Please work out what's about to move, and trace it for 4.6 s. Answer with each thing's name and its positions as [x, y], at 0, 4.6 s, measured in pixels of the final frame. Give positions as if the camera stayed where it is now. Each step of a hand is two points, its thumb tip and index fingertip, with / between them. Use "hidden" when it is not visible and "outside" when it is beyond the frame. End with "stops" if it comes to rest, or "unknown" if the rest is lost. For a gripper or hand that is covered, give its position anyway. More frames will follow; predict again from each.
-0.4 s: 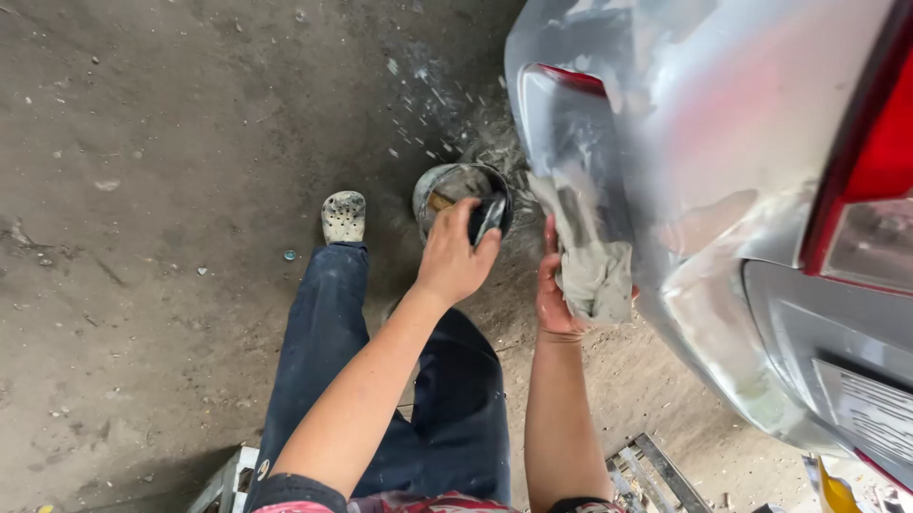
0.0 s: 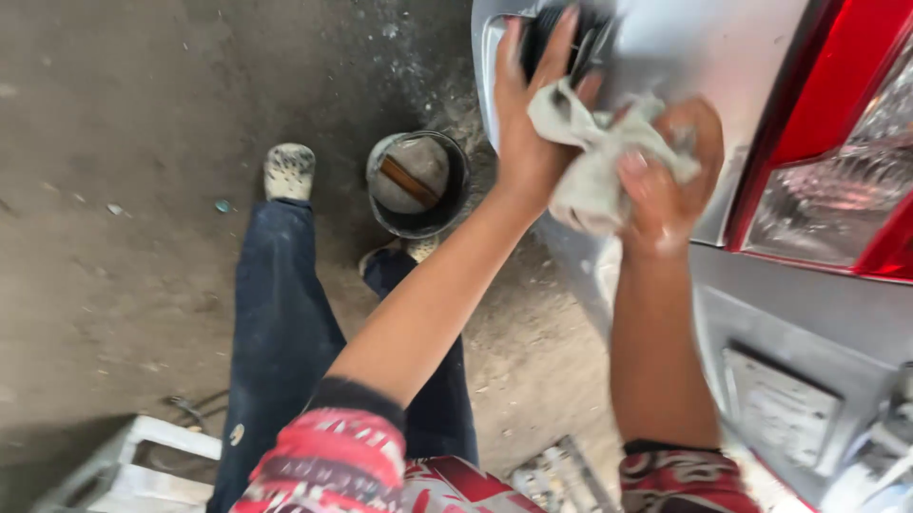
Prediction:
black sanding block: [568, 46] [546, 30]
wet gray rag: [606, 157] outside
left hand: [587, 96]/[565, 34] [576, 73]/[537, 17]
right hand: [611, 149]/[650, 130] outside

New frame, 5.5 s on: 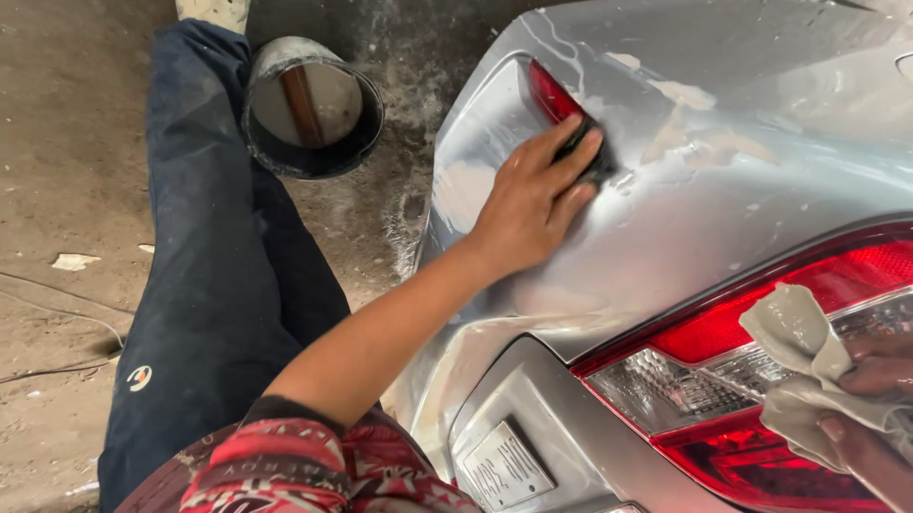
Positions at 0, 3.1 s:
black sanding block: [589, 151] [586, 105]
left hand: [594, 174]/[601, 116] [592, 123]/[600, 75]

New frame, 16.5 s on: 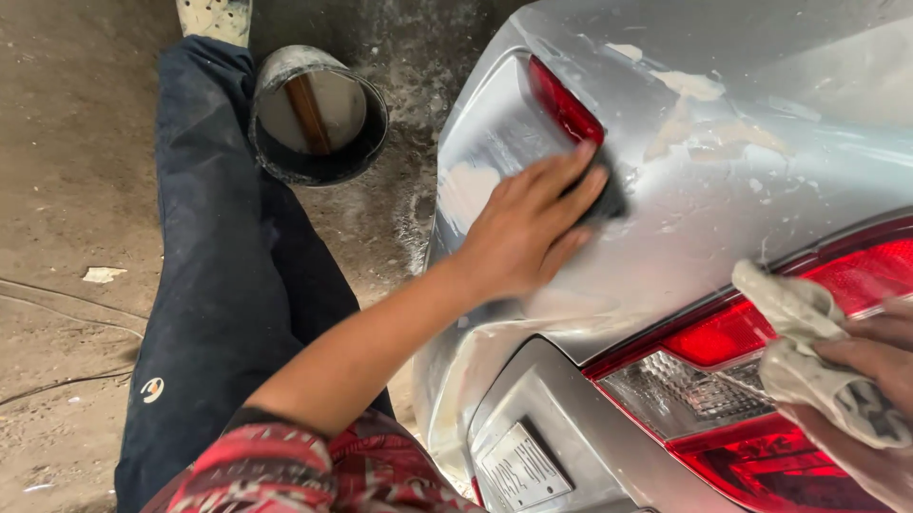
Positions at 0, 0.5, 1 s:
black sanding block: [599, 194] [719, 94] [670, 179]
wet gray rag: [810, 353] [852, 325] [879, 306]
left hand: [589, 234]/[607, 162] [700, 161]/[732, 82] [692, 206]/[718, 132]

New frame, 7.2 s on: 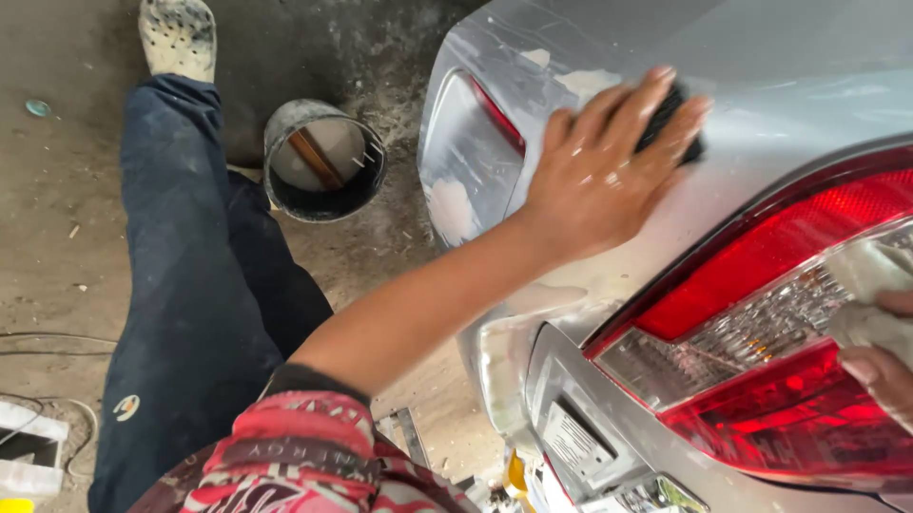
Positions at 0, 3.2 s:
black sanding block: [671, 123] [587, 134]
left hand: [650, 168]/[669, 107] [570, 177]/[621, 137]

